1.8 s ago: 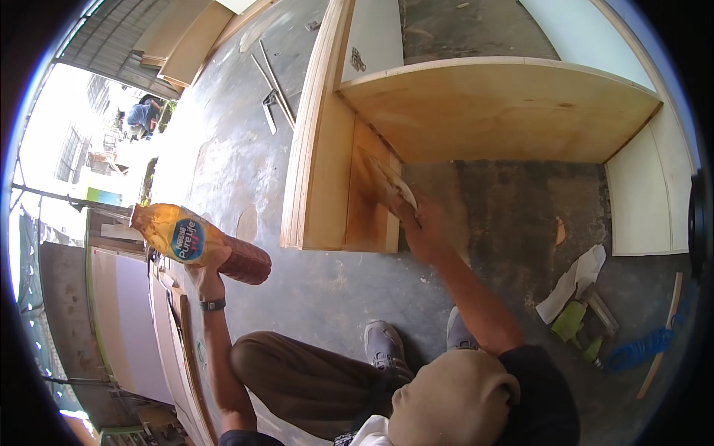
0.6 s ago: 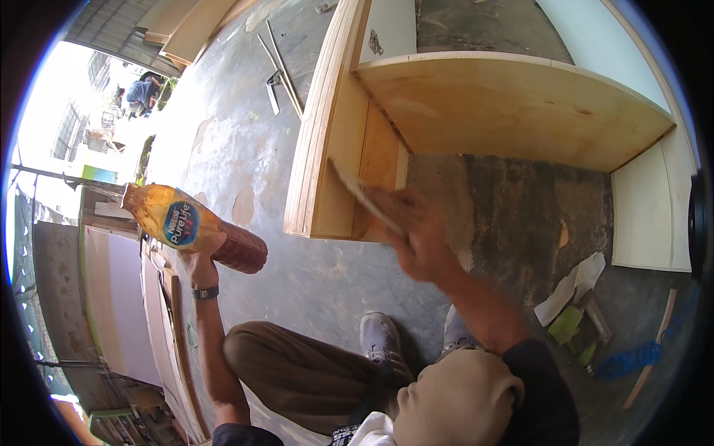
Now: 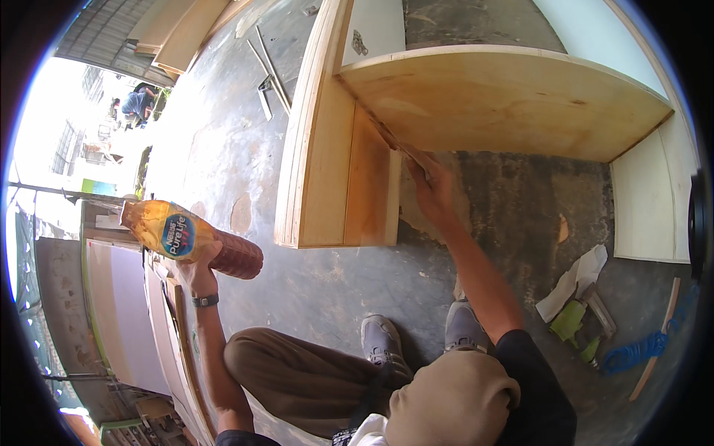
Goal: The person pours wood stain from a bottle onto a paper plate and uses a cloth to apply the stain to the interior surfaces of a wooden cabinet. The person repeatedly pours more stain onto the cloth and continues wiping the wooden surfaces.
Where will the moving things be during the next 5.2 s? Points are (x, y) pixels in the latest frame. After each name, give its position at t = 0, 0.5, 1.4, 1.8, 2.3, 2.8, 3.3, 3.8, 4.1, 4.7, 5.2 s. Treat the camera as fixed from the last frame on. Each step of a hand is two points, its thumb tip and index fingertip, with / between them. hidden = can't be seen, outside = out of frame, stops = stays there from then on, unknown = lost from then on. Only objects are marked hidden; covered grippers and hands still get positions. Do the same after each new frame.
stained white flat spreader card (cut plate): (404, 152) (397, 141) (394, 150) (397, 150) (392, 260) (386, 204) (401, 206) (413, 245) (423, 177) (395, 160) (409, 172)
left hand: (215, 247)/(202, 235) (218, 247)/(203, 234) (214, 248)/(201, 230) (215, 248)/(201, 231) (212, 248)/(197, 227) stops
right hand: (412, 162)/(407, 142) (406, 154)/(401, 139) (405, 172)/(400, 150) (406, 173)/(401, 151) (409, 273)/(392, 253) (403, 223)/(395, 200) (414, 218)/(403, 200) (426, 264)/(421, 250) (427, 192)/(428, 176) (415, 183)/(406, 161) (413, 177)/(408, 160)

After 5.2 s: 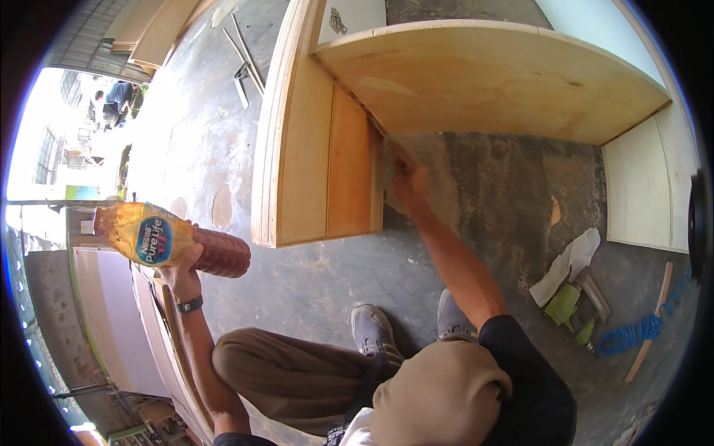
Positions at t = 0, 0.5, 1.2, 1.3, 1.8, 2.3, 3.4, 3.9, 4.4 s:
stained white flat spreader card (cut plate): (392, 156) (395, 148) (390, 173) (398, 167) (384, 162) (390, 189) (388, 185) (391, 193) (397, 186)
right hand: (396, 161)/(390, 144) (401, 162)/(394, 144) (404, 183)/(400, 170) (404, 183)/(401, 167) (401, 192)/(392, 164) (405, 207)/(396, 192) (389, 199)/(389, 197) (391, 202)/(393, 206) (393, 201)/(392, 203)

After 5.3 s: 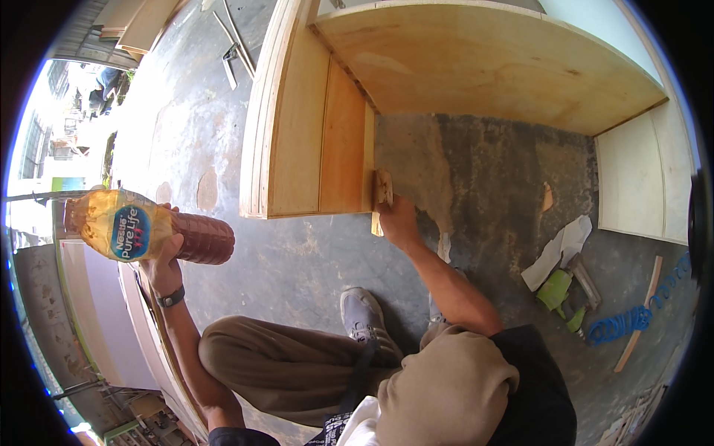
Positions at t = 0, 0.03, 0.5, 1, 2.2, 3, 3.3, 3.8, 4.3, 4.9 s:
stained white flat spreader card (cut plate): (382, 194) (383, 195) (353, 213) (389, 139) (357, 269) (371, 137) (340, 260) (369, 144) (346, 225) (323, 199)
right hand: (380, 201)/(381, 202) (380, 202)/(381, 204) (358, 240)/(360, 214) (391, 151)/(389, 136) (383, 263)/(373, 246) (374, 156)/(375, 162) (356, 248)/(347, 241) (368, 192)/(366, 189) (348, 285)/(325, 223) (332, 250)/(326, 213)

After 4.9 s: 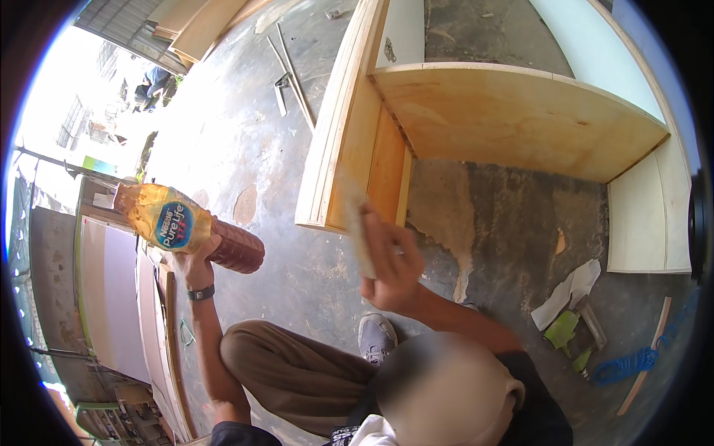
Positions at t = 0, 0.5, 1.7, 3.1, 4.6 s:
stained white flat spreader card (cut plate): (357, 223) (382, 193) (390, 131) (415, 217) (376, 295)
right hand: (358, 268)/(358, 235) (389, 250)/(383, 209) (399, 158)/(389, 128) (415, 217)/(407, 191) (395, 296)/(390, 275)

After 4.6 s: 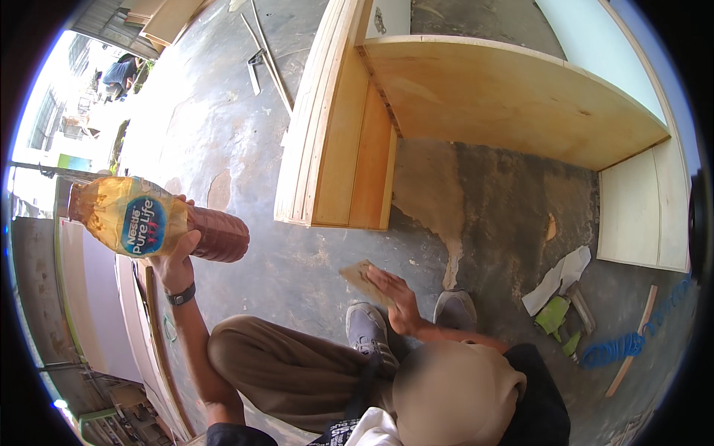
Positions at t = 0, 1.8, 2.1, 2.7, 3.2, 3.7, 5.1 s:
Nestle Pure Life plastic bottle of amber stain: (158, 222) outside (654, 165) (558, 197) (525, 227) (519, 222) (522, 212)
stained white flat spreader card (cut plate): (366, 282) (585, 264) (608, 337) (567, 277) (571, 283) (571, 290) (567, 287)
left hand: (191, 235)/(161, 195) (250, 245)/outside (612, 241)/(630, 142) (531, 213)/(557, 167) (492, 258)/(516, 201) (485, 233)/(538, 184) (488, 227)/(544, 174)
right hand: (387, 283)/(380, 261) (595, 292)/(601, 260) (611, 360)/(620, 337) (576, 292)/(577, 273) (579, 296)/(582, 280) (573, 303)/(572, 291) (570, 299)/(567, 286)

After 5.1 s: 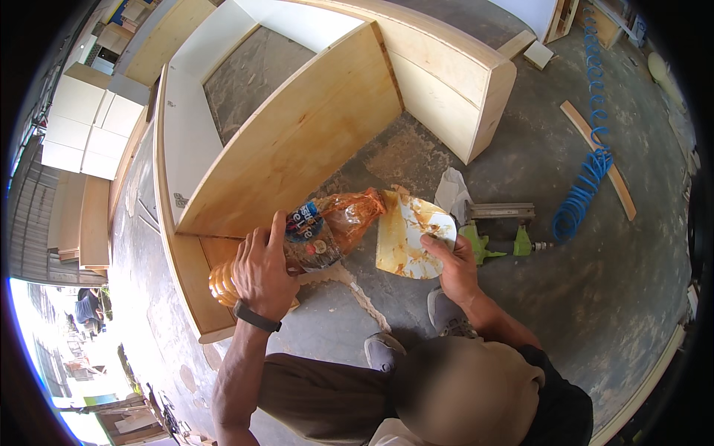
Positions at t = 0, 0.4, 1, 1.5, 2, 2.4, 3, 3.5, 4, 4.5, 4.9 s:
Nestle Pure Life plastic bottle of amber stain: (301, 241) (298, 240) (294, 239) (300, 238) (306, 239) (307, 239) (292, 216) (191, 213) (203, 233) (232, 239) (274, 229)
stained white flat spreader card (cut plate): (414, 235) (411, 235) (408, 233) (406, 232) (424, 191) (429, 185) (418, 190) (439, 67) (464, 86) (508, 168) (427, 208)
left hand: (296, 267)/(280, 212) (290, 264)/(276, 210) (284, 265)/(273, 211) (289, 266)/(274, 211) (300, 269)/(281, 214) (300, 267)/(282, 211) (286, 249)/(264, 191) (228, 249)/(177, 208) (234, 272)/(191, 227) (257, 287)/(217, 236) (279, 262)/(246, 213)
right hand: (426, 240)/(416, 234) (422, 239)/(413, 234) (419, 238)/(410, 232) (420, 235)/(410, 228) (438, 206)/(433, 193) (440, 204)/(435, 186) (428, 206)/(419, 184) (463, 96)/(441, 72) (498, 120)/(486, 101) (513, 190)/(503, 173) (453, 196)/(434, 184)

